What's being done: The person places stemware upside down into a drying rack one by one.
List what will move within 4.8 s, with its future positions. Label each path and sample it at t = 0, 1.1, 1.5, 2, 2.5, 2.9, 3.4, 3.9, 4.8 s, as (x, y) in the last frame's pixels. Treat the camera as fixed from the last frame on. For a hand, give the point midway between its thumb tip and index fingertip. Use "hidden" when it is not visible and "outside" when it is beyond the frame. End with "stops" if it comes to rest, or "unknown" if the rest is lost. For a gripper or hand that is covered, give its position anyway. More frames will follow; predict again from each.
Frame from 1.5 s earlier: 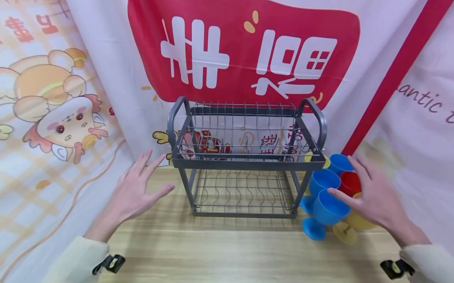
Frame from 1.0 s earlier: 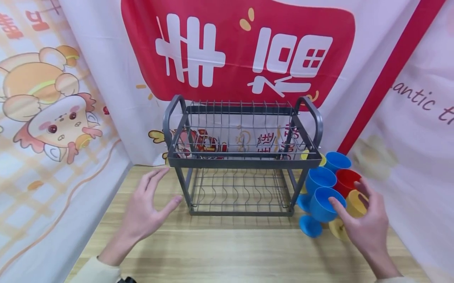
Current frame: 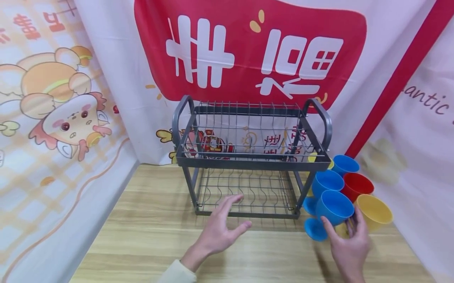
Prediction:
blue plastic goblet: (331, 211) (330, 213) (298, 216) (264, 215) (255, 216) (254, 217) (252, 205) (261, 211) (256, 213)
left hand: (244, 207) (270, 208) (251, 202) (247, 203) (243, 210) (242, 210) (236, 201) (243, 212) (250, 217)
right hand: (338, 208) (326, 211) (296, 215) (262, 214) (251, 217) (251, 217) (261, 212) (262, 207) (252, 212)

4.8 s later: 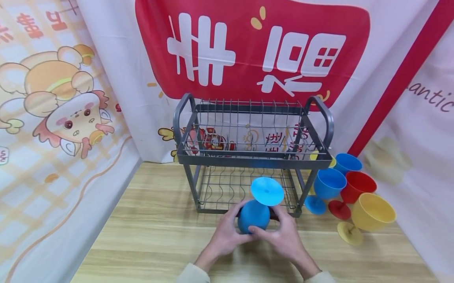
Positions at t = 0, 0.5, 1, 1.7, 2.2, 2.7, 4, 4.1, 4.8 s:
blue plastic goblet: (257, 211) (267, 211) (278, 211) (336, 205) (365, 177) (377, 128) (293, 100) (292, 103) (286, 112)
left hand: (251, 215) (181, 169) (178, 127) (178, 126) (178, 129) stops
right hand: (252, 210) (262, 209) (273, 207) (330, 201) (362, 173) (374, 126) (288, 99) (288, 101) (285, 110)

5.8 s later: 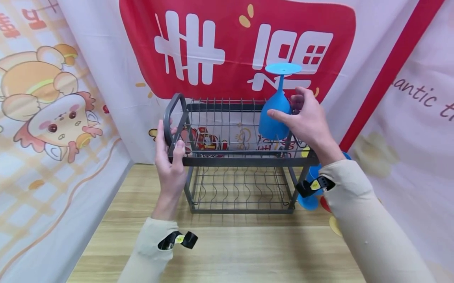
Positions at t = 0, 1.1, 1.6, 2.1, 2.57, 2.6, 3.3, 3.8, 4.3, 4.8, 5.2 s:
yellow plastic goblet: (335, 226) (335, 226) (335, 226) (335, 226) (335, 226) (335, 226) (357, 209) (357, 209) (347, 206) (326, 204) (308, 200)
right hand: (279, 100) (331, 114) (358, 141) (375, 170) (380, 195) (380, 196) (365, 206) (357, 203) (348, 201) (324, 199) (305, 197)

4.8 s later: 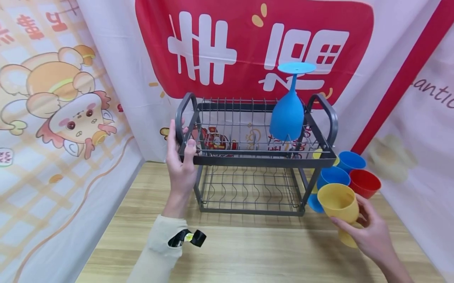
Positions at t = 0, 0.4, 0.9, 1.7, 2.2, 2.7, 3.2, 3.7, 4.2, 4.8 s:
yellow plastic goblet: (340, 207) (322, 202) (296, 199) (264, 202) (266, 200) (264, 200) (262, 201) (258, 198) (261, 192) (256, 198)
left hand: (180, 130) (179, 130) (180, 130) (179, 132) (184, 168) (233, 192) (246, 194) (244, 193) (241, 192) (251, 203)
right hand: (336, 202) (317, 199) (291, 197) (253, 201) (254, 199) (252, 199) (250, 202) (255, 203) (260, 201) (257, 197)

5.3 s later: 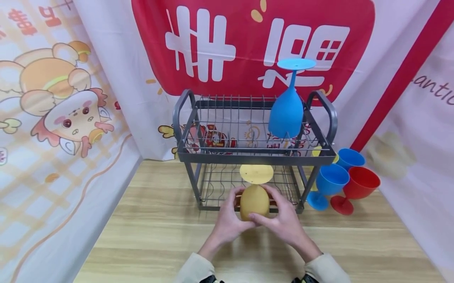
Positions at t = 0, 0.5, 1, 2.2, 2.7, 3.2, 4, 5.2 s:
yellow plastic goblet: (255, 198) (256, 198) (259, 199) (352, 193) (379, 149) (352, 121) (267, 96) (248, 112)
left hand: (251, 204) (216, 186) (174, 137) (181, 128) stops
right hand: (250, 198) (251, 197) (254, 198) (346, 190) (372, 146) (346, 119) (261, 95) (245, 113)

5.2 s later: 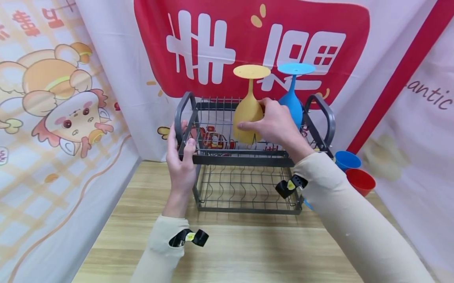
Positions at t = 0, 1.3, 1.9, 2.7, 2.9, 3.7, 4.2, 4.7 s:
right hand: (245, 115) (268, 100) (337, 112) (343, 170) (341, 178) (335, 183) (328, 184) (325, 184)

